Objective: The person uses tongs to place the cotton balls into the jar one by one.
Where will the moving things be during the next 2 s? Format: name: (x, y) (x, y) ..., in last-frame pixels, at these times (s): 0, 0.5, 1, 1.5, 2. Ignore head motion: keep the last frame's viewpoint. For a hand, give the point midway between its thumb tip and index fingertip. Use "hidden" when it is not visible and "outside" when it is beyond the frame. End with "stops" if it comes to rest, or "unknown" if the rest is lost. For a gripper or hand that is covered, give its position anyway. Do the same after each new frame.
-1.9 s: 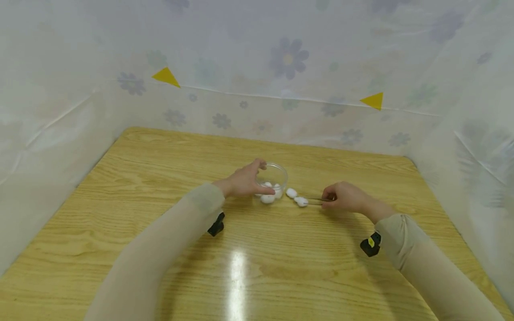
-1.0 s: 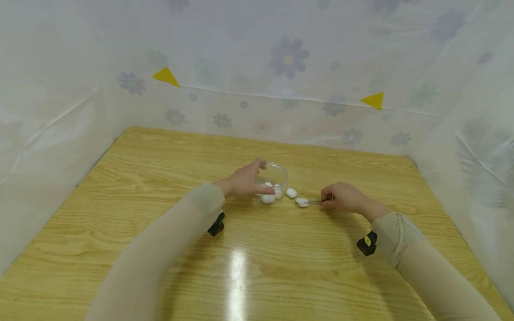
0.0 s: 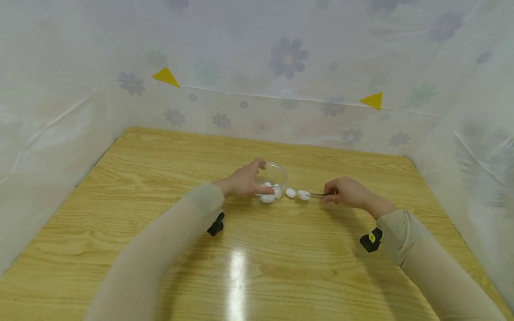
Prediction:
metal tongs: (322, 195) (323, 188) (320, 181) (317, 177) (309, 171)
white cotton ball: (304, 194) (304, 187) (301, 179) (299, 175) (291, 170)
right hand: (327, 201) (328, 194) (326, 187) (323, 183) (315, 178)

